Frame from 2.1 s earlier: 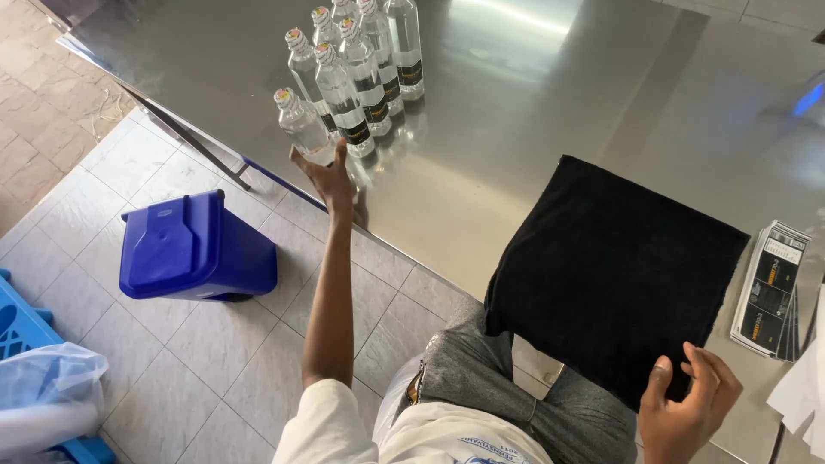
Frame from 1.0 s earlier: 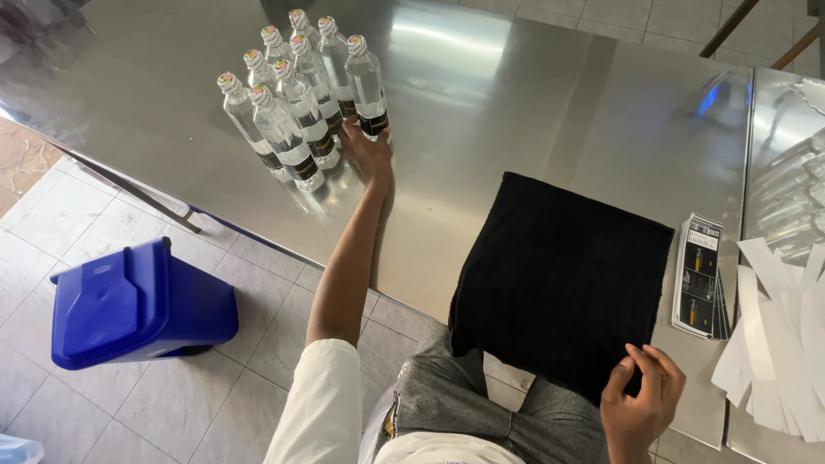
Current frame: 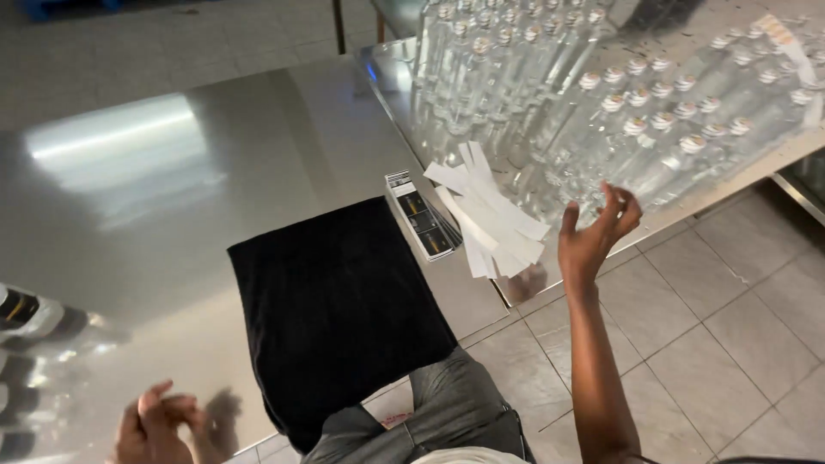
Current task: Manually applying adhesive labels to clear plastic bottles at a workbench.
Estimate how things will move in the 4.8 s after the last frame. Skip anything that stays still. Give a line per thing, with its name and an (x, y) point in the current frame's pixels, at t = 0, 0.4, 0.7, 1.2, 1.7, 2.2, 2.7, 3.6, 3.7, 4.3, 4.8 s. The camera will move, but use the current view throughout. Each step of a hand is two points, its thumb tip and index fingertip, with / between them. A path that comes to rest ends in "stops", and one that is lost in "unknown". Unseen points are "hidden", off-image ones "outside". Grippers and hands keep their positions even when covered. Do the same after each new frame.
clear plastic bottle with white cap: (608, 165) (605, 163) (574, 174) (301, 339) (352, 307) (386, 280) (352, 304) (341, 304) stops
black adhesive label: (420, 217) (420, 217) (420, 217) (420, 217) (420, 217) (420, 217) (415, 212) (391, 312) (393, 312) (396, 340) (398, 349)
white label backing strip: hidden hidden hidden hidden hidden hidden hidden (380, 320) (380, 321) (380, 349) (382, 358)
left hand: (149, 394)/(177, 390) (181, 438)/(235, 450) (230, 432)/(272, 434) (269, 391)/(267, 370) (332, 361)/(319, 342) (445, 343)/(426, 306) (388, 355)/(361, 334) (308, 340)/(305, 326) (310, 341)/(315, 328) (356, 354)/(354, 339) (356, 354)/(355, 342)
right hand: (578, 210)/(601, 184) (581, 154)/(626, 155) (549, 168)/(596, 171) (280, 321)/(302, 281) (437, 241)/(446, 222) (416, 258)/(424, 231) (417, 265)/(423, 242) (445, 305)/(443, 295) (438, 312)/(443, 289) (364, 360)/(363, 326) (367, 367)/(359, 339)

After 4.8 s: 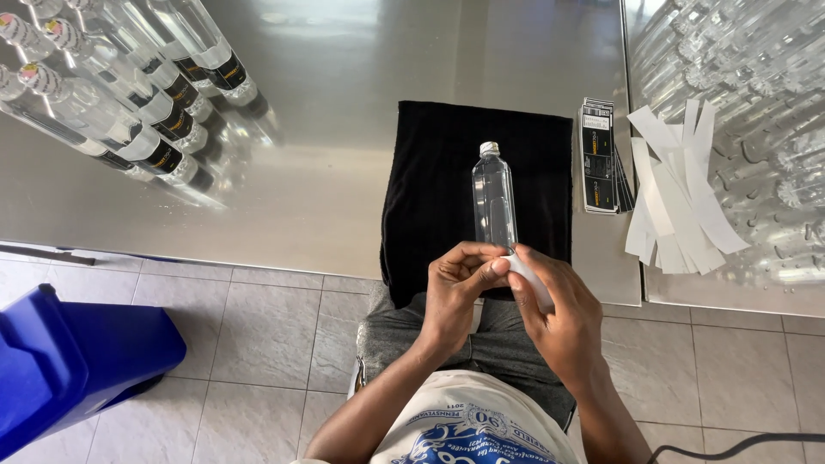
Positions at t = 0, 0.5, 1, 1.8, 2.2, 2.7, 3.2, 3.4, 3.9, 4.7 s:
black adhesive label: (530, 278) (529, 278) (534, 277) (516, 284) (534, 281) (537, 281) (520, 270) (529, 273) (546, 295) (535, 297)
white label backing strip: (530, 278) (529, 278) (534, 277) (516, 283) (538, 278) (542, 279) (543, 268) (570, 261) (549, 308) (564, 285)
left hand: (505, 260)/(505, 250) (510, 260)/(515, 257) (500, 259)/(504, 260) (517, 275)/(523, 267) (532, 291)/(538, 286) (527, 291)/(532, 276) (482, 259)/(503, 266) (482, 269)/(504, 278) (542, 280)/(542, 261) (531, 274)/(536, 256)
right hand: (512, 278)/(521, 249) (512, 276)/(514, 253) (544, 263)/(546, 232) (534, 279)/(533, 276) (532, 288)/(530, 291) (531, 295)/(528, 294) (573, 281)/(567, 282) (616, 268)/(608, 266) (557, 272)/(556, 263) (577, 327)/(551, 248)

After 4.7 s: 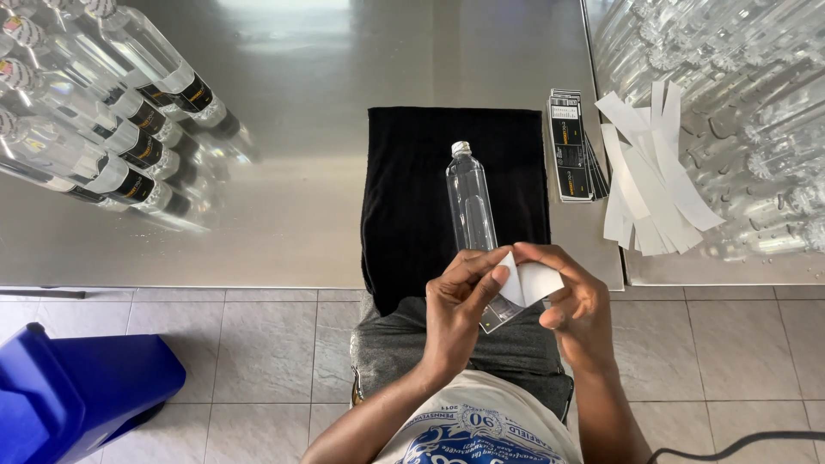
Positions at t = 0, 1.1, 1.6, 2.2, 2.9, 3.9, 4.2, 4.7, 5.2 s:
clear plastic bottle with white cap: (472, 209) (472, 209) (472, 209) (472, 209) (472, 209) (447, 216) (393, 208) (446, 208) (475, 213)
black adhesive label: (508, 296) (511, 256) (524, 241) (455, 209) (505, 270) (379, 316) (365, 322) (383, 313) (405, 309)
white label backing strip: (534, 282) (530, 265) (586, 246) (622, 183) stops
left hand: (504, 273)/(508, 255) (539, 285)/(542, 268) (478, 259)/(482, 245) (463, 275)/(468, 277) (453, 351)/(473, 341) (344, 284)/(338, 268) (327, 290)/(319, 276) (354, 287)/(354, 269) (376, 283)/(377, 264)
right hand: (549, 322)/(522, 245) (546, 276)/(554, 265) (638, 215)/(632, 219) (663, 198)/(665, 189) (527, 256)/(516, 250) (448, 284)/(474, 234) (370, 286)/(372, 249) (444, 273)/(473, 232) (462, 257)/(490, 219)

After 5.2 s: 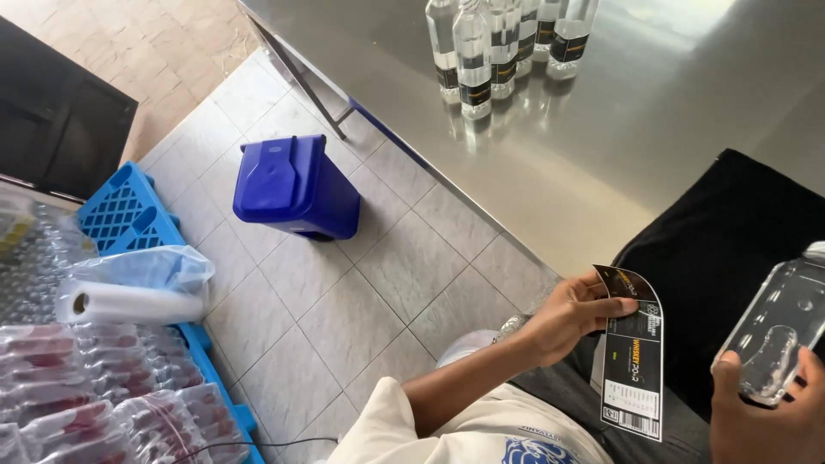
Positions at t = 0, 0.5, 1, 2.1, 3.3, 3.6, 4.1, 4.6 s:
clear plastic bottle with white cap: (777, 329) (783, 324) (784, 320) (784, 320) (784, 320) (784, 320) (791, 319) (783, 313)
black adhesive label: (633, 348) (718, 361) (788, 368) (759, 354) (758, 354) (763, 353) (766, 347) (770, 351)
left hand: (630, 305)/(635, 289) (684, 314)/(689, 293) (756, 324)/(747, 322) (740, 312)/(731, 316) (740, 311)/(726, 317) (747, 313)/(729, 320) (734, 313)/(719, 315) (641, 284)/(673, 294)
right hand: (726, 356)/(804, 351) (711, 380)/(809, 364) (824, 428)/(803, 416) (791, 405)/(783, 403) (790, 399)/(783, 396) (790, 395)/(789, 388) (798, 400)/outside (795, 394)/outside

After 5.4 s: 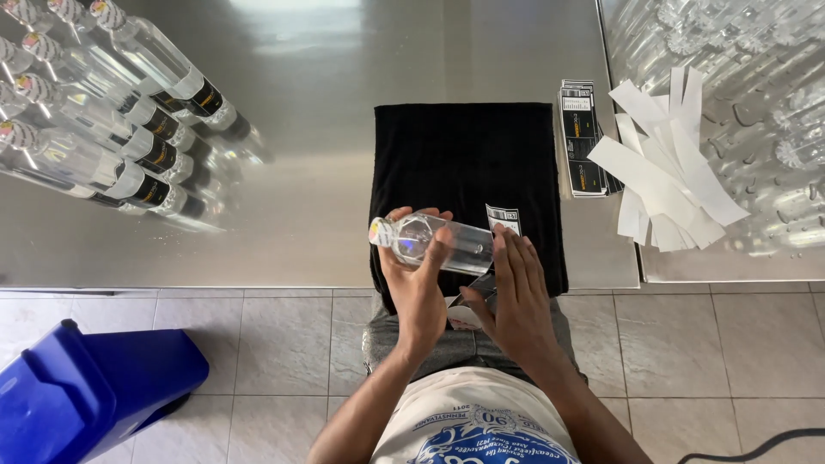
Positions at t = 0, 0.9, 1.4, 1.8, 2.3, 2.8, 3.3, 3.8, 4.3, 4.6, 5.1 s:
clear plastic bottle with white cap: (445, 245) (500, 248) (559, 242) (537, 342) (508, 358) (502, 363) (504, 368) (490, 371) (484, 367) (454, 360) (234, 180)
black adhesive label: (498, 251) (508, 278) (494, 227) (490, 280) (487, 297) (485, 303) (481, 306) (468, 318) (463, 311) (449, 315) (265, 205)
left hand: (451, 232)/(411, 212) (551, 268)/(517, 193) (522, 282)/(516, 260) (494, 307)/(474, 296) (496, 311)/(487, 286) (488, 296)/(490, 277) (488, 295)/(492, 287) (488, 307)/(482, 322) (467, 311)/(458, 297) (466, 327)/(441, 300) (287, 196)/(219, 188)
right hand: (460, 285)/(496, 237) (485, 288)/(523, 202) (565, 246)/(597, 204) (507, 371)/(577, 333) (478, 380)/(527, 371) (515, 383)/(550, 343) (488, 395)/(519, 396) (506, 408)/(519, 415) (498, 394)/(521, 342) (456, 385)/(470, 344) (450, 314)/(450, 254)

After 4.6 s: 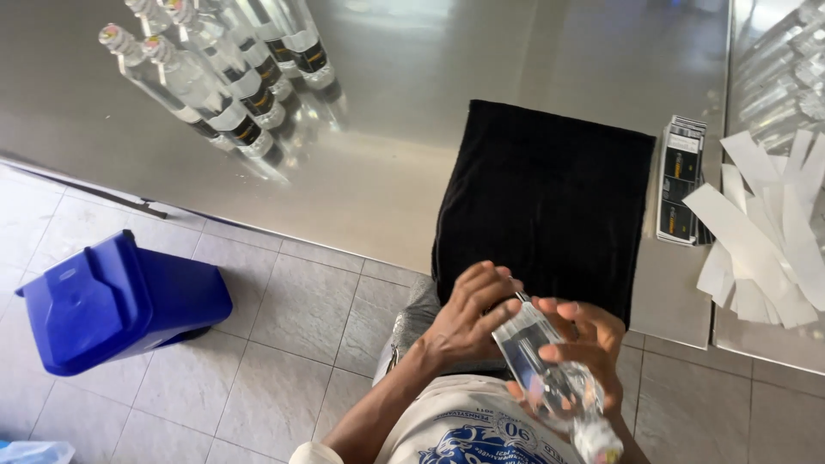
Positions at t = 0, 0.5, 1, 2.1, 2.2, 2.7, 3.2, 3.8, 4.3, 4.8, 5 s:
clear plastic bottle with white cap: (544, 363) (327, 138) (284, 61) (278, 42) stops
black adhesive label: (518, 320) (344, 169) (303, 97) (299, 82) stops
clear plastic bottle with white cap: hidden hidden hidden outside outside outside (504, 202) (567, 216) (630, 225) (633, 224) (605, 217)
left hand: (527, 337)/(516, 303) (368, 165)/(308, 142) (327, 99)/(267, 78) (427, 222)/(424, 211) (436, 239)/(435, 229) (500, 296)/(492, 248) (470, 280)/(455, 238) (536, 245)/(531, 200) (589, 261)/(597, 217) (544, 254)/(547, 227) (535, 252)/(539, 222)
right hand: (513, 390)/(542, 353) (515, 319)/(529, 260) (603, 312)/(626, 278) outside outside outside (496, 200)/(506, 207) (623, 234)/(638, 220) (635, 233)/(664, 220) (607, 235)/(668, 202) (571, 223)/(625, 199)

